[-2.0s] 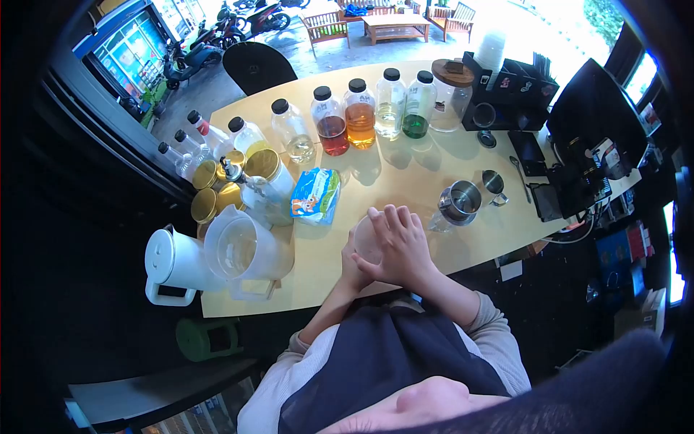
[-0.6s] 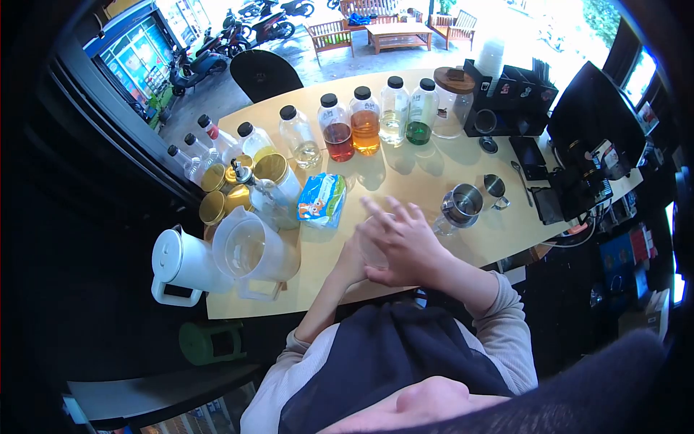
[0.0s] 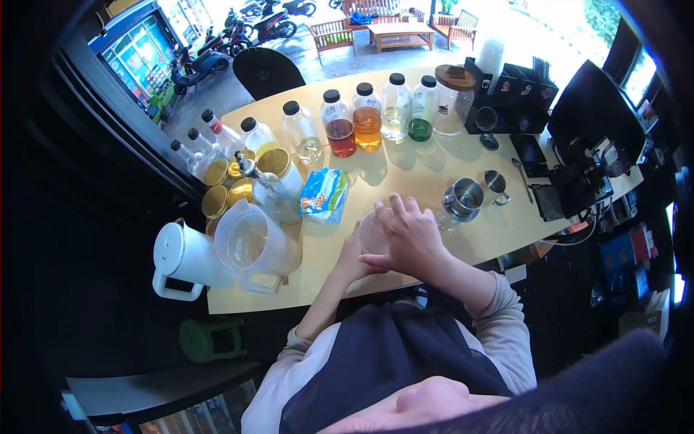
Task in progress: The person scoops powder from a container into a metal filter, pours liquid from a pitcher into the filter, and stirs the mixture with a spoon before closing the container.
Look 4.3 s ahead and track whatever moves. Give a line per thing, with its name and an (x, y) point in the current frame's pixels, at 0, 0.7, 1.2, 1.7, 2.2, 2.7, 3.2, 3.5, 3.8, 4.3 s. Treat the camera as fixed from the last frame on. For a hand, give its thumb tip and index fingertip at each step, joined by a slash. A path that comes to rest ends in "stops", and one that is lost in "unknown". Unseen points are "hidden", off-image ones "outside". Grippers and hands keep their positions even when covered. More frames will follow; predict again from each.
clear plastic powder container: (374, 245) (375, 247) (374, 247) (373, 249) (376, 251) (381, 241) (381, 243) (381, 243) (398, 259) (411, 277)
round translucent plastic lid: (381, 234) (380, 236) (379, 236) (378, 236) (381, 222) (394, 202) (387, 211) stops
white plastic spoon: hidden hidden hidden hidden hidden (386, 254) (386, 254) (387, 254) (402, 261) (413, 278)
left hand: (388, 253)/(376, 213) (395, 261)/(377, 215) (390, 261)/(371, 218) (390, 253)/(371, 218) (391, 268)/(372, 220) (392, 267)/(373, 222) (392, 268)/(373, 221) (393, 267)/(375, 220) (405, 276)/(389, 230) (415, 284)/(403, 244)
right hand: (369, 256)/(380, 204) (374, 268)/(362, 206) (372, 266)/(367, 210) (373, 266)/(361, 218) (382, 248)/(369, 196) (385, 205)/(401, 188) (391, 219)/(401, 203) (418, 213)/(419, 208) (412, 262)/(422, 256) (425, 278)/(434, 276)

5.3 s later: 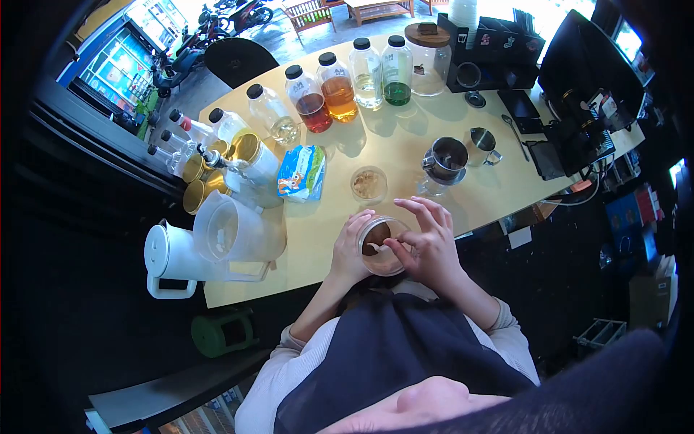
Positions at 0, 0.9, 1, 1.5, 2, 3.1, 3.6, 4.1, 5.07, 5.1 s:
clear plastic powder container: (382, 245) (398, 227) (402, 222) (424, 202) (437, 203) (449, 210) (445, 204) (440, 203) (432, 194) (432, 194)
white plastic spoon: (385, 246) (419, 212) (423, 205) (452, 175) (462, 176) (458, 210) (467, 183) (469, 166) (464, 161) (463, 161)
left hand: (393, 249)/(367, 214) (410, 241)/(377, 203) (415, 238)/(380, 198) (438, 222)/(401, 182) (450, 214)/(414, 183) (459, 215)/(426, 190) (451, 207)/(423, 183) (447, 210)/(413, 184) (448, 207)/(406, 179) (447, 207)/(406, 179)
right hand: (390, 243)/(401, 240) (450, 192)/(448, 202) (459, 183)/(457, 194) (479, 154)/(479, 164) (480, 156)/(481, 159) (467, 205)/(469, 199) (481, 166)/(486, 172) (486, 146)/(487, 156) (483, 139)/(485, 149) (483, 139)/(485, 148)

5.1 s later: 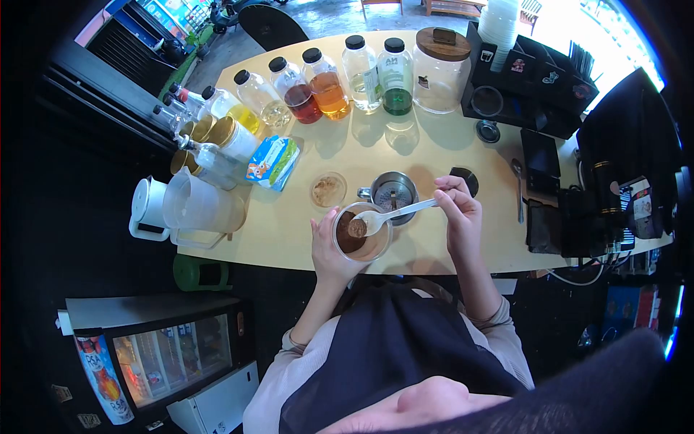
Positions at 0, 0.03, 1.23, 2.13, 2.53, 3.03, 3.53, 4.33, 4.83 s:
clear plastic powder container: (361, 231) (361, 231) (343, 219) (343, 224) (343, 225) (344, 227) (349, 235) (309, 237) (277, 238)
white plastic spoon: (399, 212) (399, 211) (425, 187) (431, 193) (432, 192) (404, 216) (337, 228) (298, 243) (281, 249)
left hand: (378, 248)/(334, 209) (378, 248)/(334, 208) (364, 234)/(322, 196) (362, 238)/(326, 202) (364, 240)/(323, 202) (367, 246)/(324, 203) (366, 249)/(333, 205) (326, 261)/(306, 212) (292, 259)/(268, 218)
right hand: (436, 193)/(435, 205) (437, 192)/(435, 204) (468, 172)/(462, 182) (475, 181)/(468, 190) (476, 183)/(468, 186) (463, 202)/(452, 201) (349, 237)/(352, 230) (294, 248)/(292, 235) (309, 196)/(314, 170)

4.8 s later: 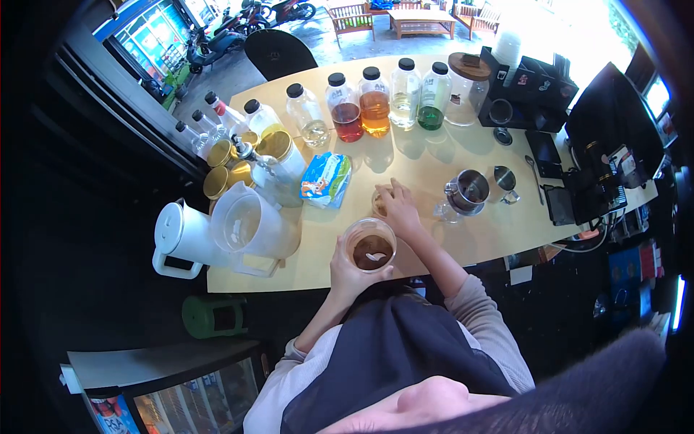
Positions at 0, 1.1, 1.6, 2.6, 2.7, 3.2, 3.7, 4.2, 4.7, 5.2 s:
round translucent plastic lid: (386, 202) (371, 236) stops
left hand: (387, 264)/(357, 226) (387, 261)/(356, 226) (386, 258)/(356, 222) (384, 256)/(355, 219) (385, 258)/(357, 219) (385, 251)/(362, 214) (385, 256)/(356, 217) (384, 262)/(367, 217) (383, 251)/(363, 213) (381, 260)/(375, 220)
right hand: (378, 206)/(381, 181) (368, 263)/(378, 226) (366, 265)/(360, 200) (355, 259)/(346, 222) (360, 259)/(346, 223) (349, 253)/(347, 219) (359, 267)/(343, 227) (372, 266)/(339, 238) (356, 258)/(347, 221) (353, 262)/(340, 238)

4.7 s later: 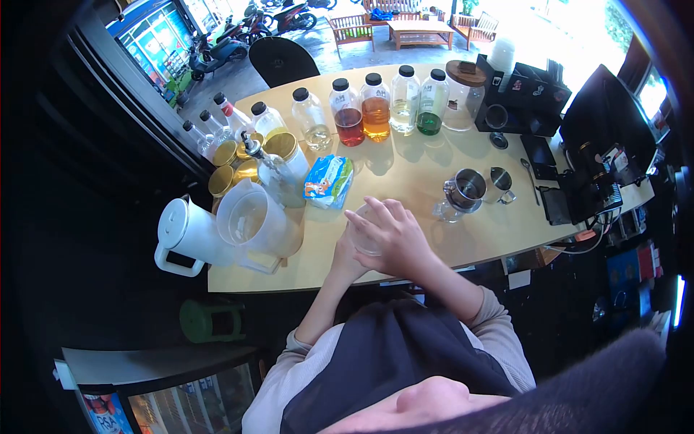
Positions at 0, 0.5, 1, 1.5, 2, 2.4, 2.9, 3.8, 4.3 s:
clear plastic powder container: (368, 239) (364, 242) (369, 240) (365, 240) (361, 235) (364, 233) (365, 237) (375, 218) (365, 190)
round translucent plastic lid: (374, 230) (370, 232) (377, 231) (372, 230) (371, 226) (376, 226) (376, 231) (379, 211) (367, 182)
left hand: (384, 247)/(366, 210) (383, 254)/(377, 215) (392, 254)/(367, 212) (391, 248)/(369, 209) (389, 243)/(376, 207) (391, 243)/(383, 205) (390, 246)/(374, 211) (390, 230)/(369, 205) (385, 208)/(359, 182)
right hand: (360, 250)/(351, 214) (357, 253)/(344, 229) (372, 259)/(359, 219) (366, 258)/(348, 217) (360, 248)/(354, 207) (363, 249)/(359, 208) (356, 248)/(352, 217) (373, 241)/(371, 228) (410, 248)/(399, 231)

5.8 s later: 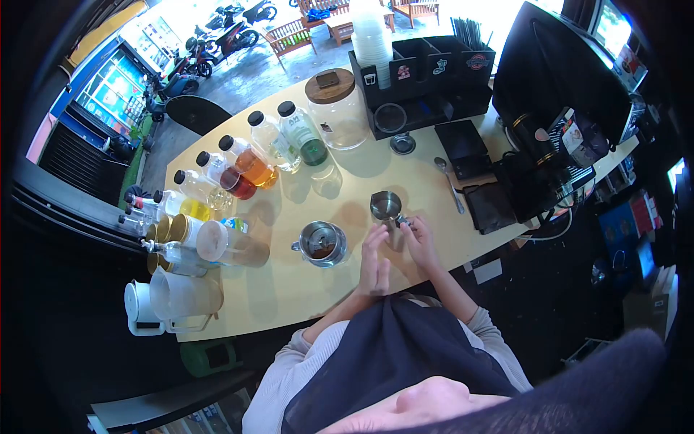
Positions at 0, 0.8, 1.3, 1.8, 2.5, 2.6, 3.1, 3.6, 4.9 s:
small steel pitcher: (386, 208) (391, 219) (396, 218) (389, 218) (366, 217) (364, 218) (363, 217) (362, 217) (363, 224)
left hand: (391, 258)/(388, 233) (371, 234)/(370, 218) (370, 239)/(370, 215) (319, 280)/(340, 254) (281, 241)/(300, 224) stops
right hand: (401, 222)/(403, 226) (409, 220)/(410, 227) (419, 216)/(418, 222) (409, 205)/(407, 212) (374, 201)/(385, 210) (372, 202)/(384, 210) (366, 199)/(385, 205) (362, 198)/(382, 203) (361, 205)/(382, 206)

